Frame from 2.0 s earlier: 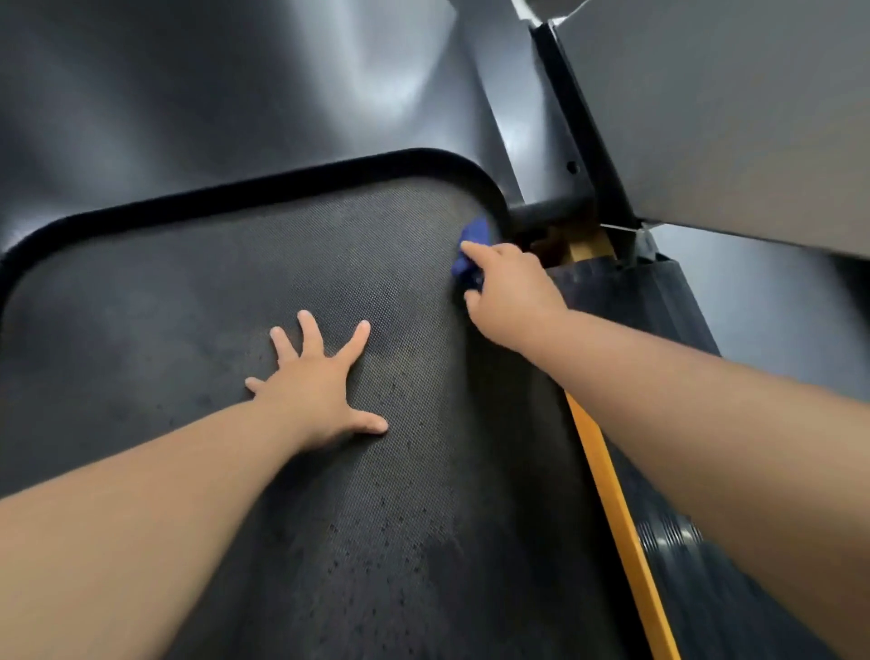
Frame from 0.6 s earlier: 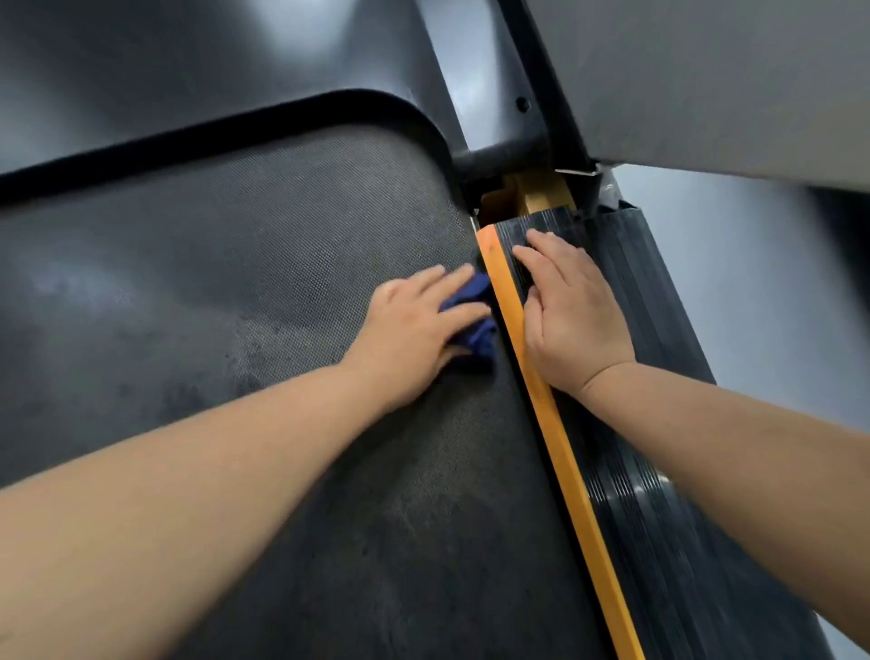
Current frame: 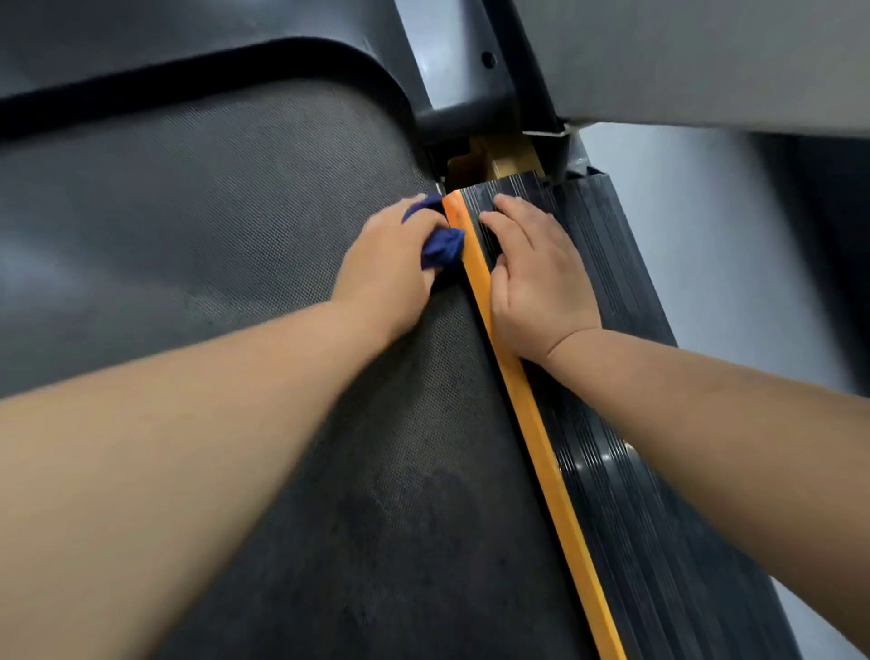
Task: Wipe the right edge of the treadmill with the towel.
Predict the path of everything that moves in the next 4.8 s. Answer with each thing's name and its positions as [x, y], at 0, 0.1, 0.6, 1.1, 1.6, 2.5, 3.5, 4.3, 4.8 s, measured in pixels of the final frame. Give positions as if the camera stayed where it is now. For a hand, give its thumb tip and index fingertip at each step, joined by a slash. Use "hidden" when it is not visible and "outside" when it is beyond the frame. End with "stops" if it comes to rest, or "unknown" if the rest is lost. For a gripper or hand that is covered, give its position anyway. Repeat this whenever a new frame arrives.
blue towel: [438, 237] [462, 315] [426, 341] [388, 340] [373, 361] [301, 286] [274, 438] [232, 259] [200, 268]
left hand: [428, 252]/[436, 214] [447, 354]/[461, 306] [408, 370]/[424, 325] [366, 373]/[384, 323] [347, 402]/[368, 350] [288, 311]/[298, 268] [172, 440]/[91, 353] [178, 461]/[92, 352] [148, 482]/[16, 397]
right hand: [501, 258]/[488, 214] [502, 260]/[488, 215] [500, 258]/[487, 213] [496, 261]/[487, 215] [428, 293]/[398, 251] [429, 308]/[413, 262] [271, 481]/[241, 436] [222, 269]/[222, 246] [173, 270]/[187, 249]

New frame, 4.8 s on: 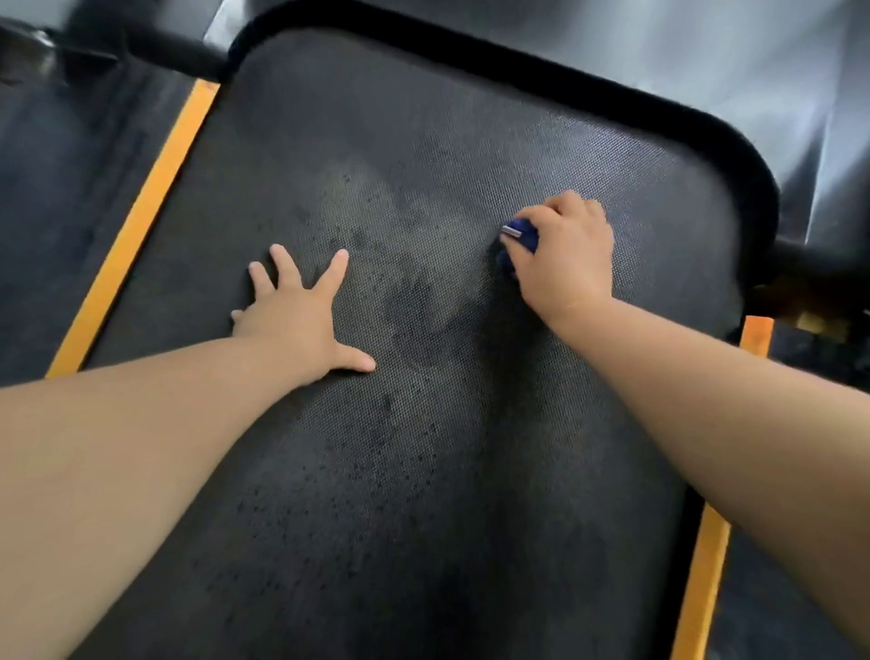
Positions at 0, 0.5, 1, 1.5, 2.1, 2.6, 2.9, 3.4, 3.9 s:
blue towel: [519, 240] [494, 250] [483, 234] [475, 223] [408, 335] [424, 282] [433, 248] [416, 261] [378, 305]
left hand: [379, 365]/[343, 244] [368, 376]/[345, 247] [368, 374]/[344, 247] [366, 373]/[345, 247] [368, 372]/[346, 247] [367, 371]/[343, 246] [366, 371]/[344, 246] [366, 372]/[344, 248] [320, 347]/[283, 229]
right hand: [506, 231]/[518, 220] [485, 249]/[501, 237] [477, 234]/[493, 225] [469, 220]/[479, 209] [407, 338]/[409, 313] [426, 294]/[431, 268] [435, 251]/[433, 225] [417, 257]/[416, 237] [385, 315]/[382, 288]

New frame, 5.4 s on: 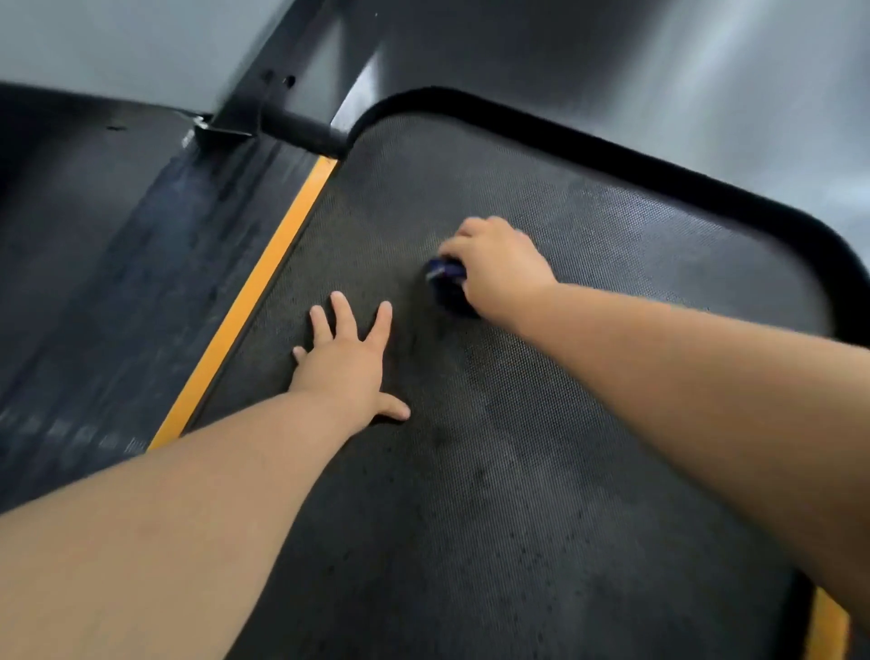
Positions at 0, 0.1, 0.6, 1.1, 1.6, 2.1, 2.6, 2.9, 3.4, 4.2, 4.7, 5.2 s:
blue towel: [450, 282] [438, 251] [445, 282] [437, 356] [411, 310] [390, 299] [379, 321] [416, 209] [375, 263] [382, 194] [315, 227] [357, 165]
left hand: [411, 408]/[387, 296] [409, 410]/[386, 296] [328, 396]/[355, 288] [334, 355]/[329, 238] [334, 312]/[298, 215] [333, 330]/[309, 221] [334, 328]/[314, 229] [332, 329]/[314, 230] [319, 319]/[292, 193] [299, 336]/[260, 213] [307, 297]/[268, 192] [298, 315]/[271, 189]
right hand: [457, 264]/[439, 249] [453, 232]/[439, 220] [468, 284]/[459, 257] [458, 368]/[458, 321] [419, 328]/[419, 300] [395, 312]/[397, 281] [385, 338]/[381, 304] [423, 215]/[431, 190] [374, 269]/[383, 245] [376, 195]/[381, 172] [308, 214]/[326, 205] [364, 168]/[370, 146]

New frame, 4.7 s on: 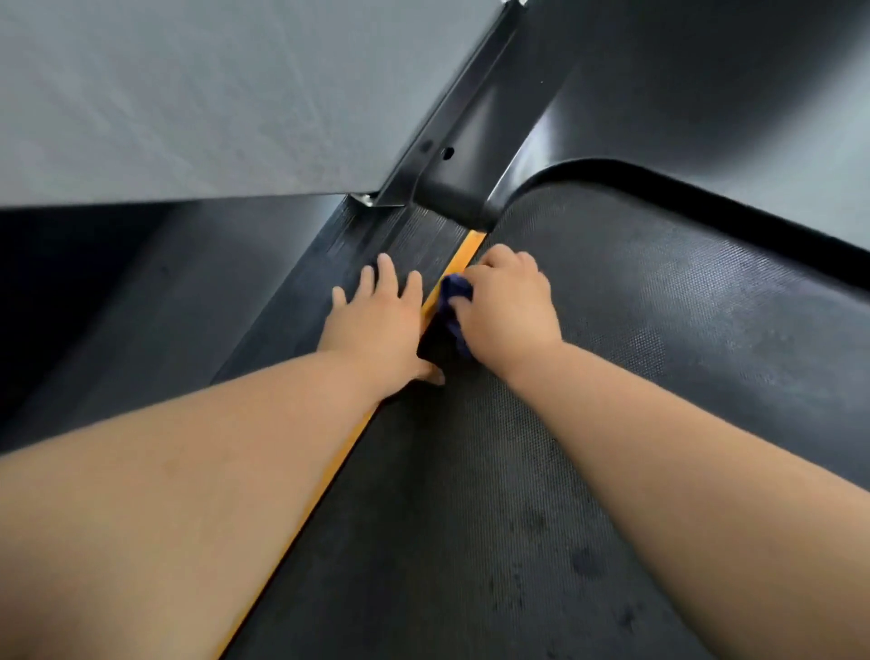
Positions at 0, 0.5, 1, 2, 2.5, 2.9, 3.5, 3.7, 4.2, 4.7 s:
blue towel: [457, 302] [502, 236] [508, 260] [503, 240] [511, 274] [423, 368] [448, 352] [451, 378] [414, 383] [438, 328]
left hand: [444, 377]/[415, 265] [431, 392]/[419, 262] [478, 345]/[396, 230] [484, 347]/[410, 223] [405, 445]/[383, 306] [382, 457]/[379, 314] [384, 478]/[378, 329] [384, 472]/[377, 330] stops
right hand: [453, 291]/[468, 278] [511, 240]/[518, 217] [514, 266]/[515, 229] [504, 244]/[500, 227] [518, 279]/[529, 254] [435, 367]/[424, 334] [462, 357]/[456, 323] [463, 390]/[462, 351] [431, 384]/[419, 362] [442, 336]/[444, 311]

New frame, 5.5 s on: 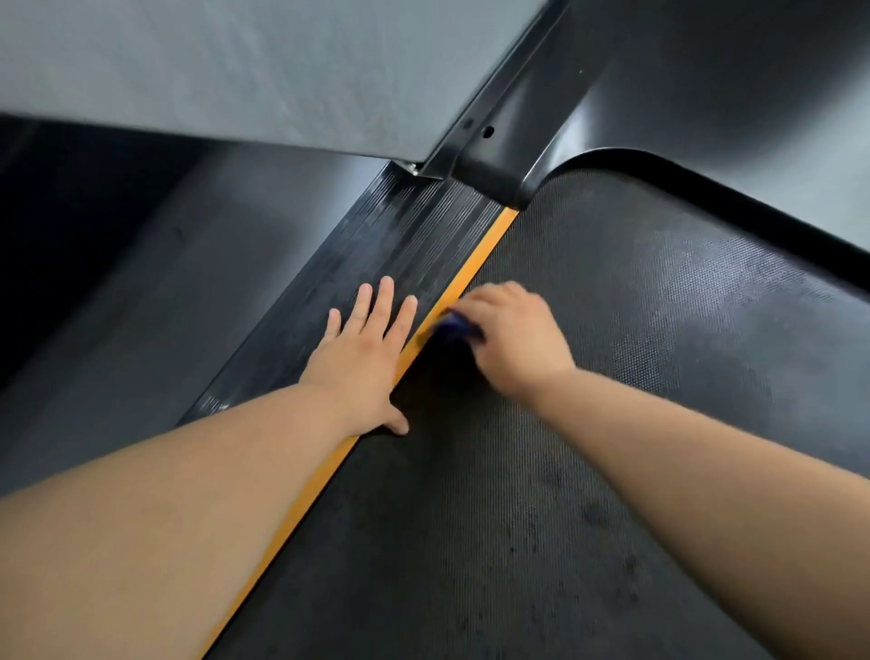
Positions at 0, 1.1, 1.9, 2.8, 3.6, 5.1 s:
blue towel: [457, 328] [515, 319] [420, 425] [410, 442] [449, 334] [409, 419]
left hand: [411, 425]/[410, 290] [399, 432]/[409, 293] [375, 469]/[388, 332] [374, 454]/[391, 332] [359, 484]/[376, 351] [306, 523]/[355, 380]
right hand: [470, 326]/[450, 300] [532, 327]/[529, 294] [424, 430]/[428, 388] [416, 450]/[430, 414] [440, 335]/[454, 310] [400, 417]/[419, 388]

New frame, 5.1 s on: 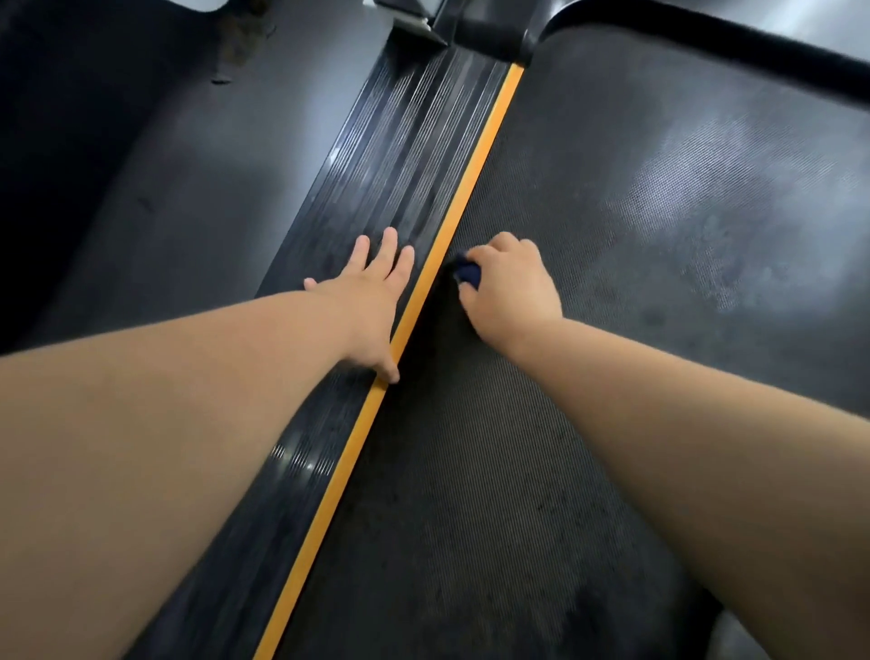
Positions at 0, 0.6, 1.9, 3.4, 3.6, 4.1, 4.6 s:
blue towel: [468, 274] [508, 299] [509, 396] [596, 330] [630, 229] [630, 231] [640, 220]
left hand: [396, 382]/[410, 245] [430, 400]/[404, 252] [484, 409]/[495, 285] [516, 428]/[502, 295] [520, 428]/[506, 293] [561, 413]/[536, 284] [556, 410]/[533, 283]
right hand: [461, 269]/[469, 245] [509, 290]/[528, 260] [522, 407]/[518, 379] [607, 344]/[603, 309] [643, 233]/[650, 215] [642, 236]/[651, 219] [656, 228]/[663, 205]

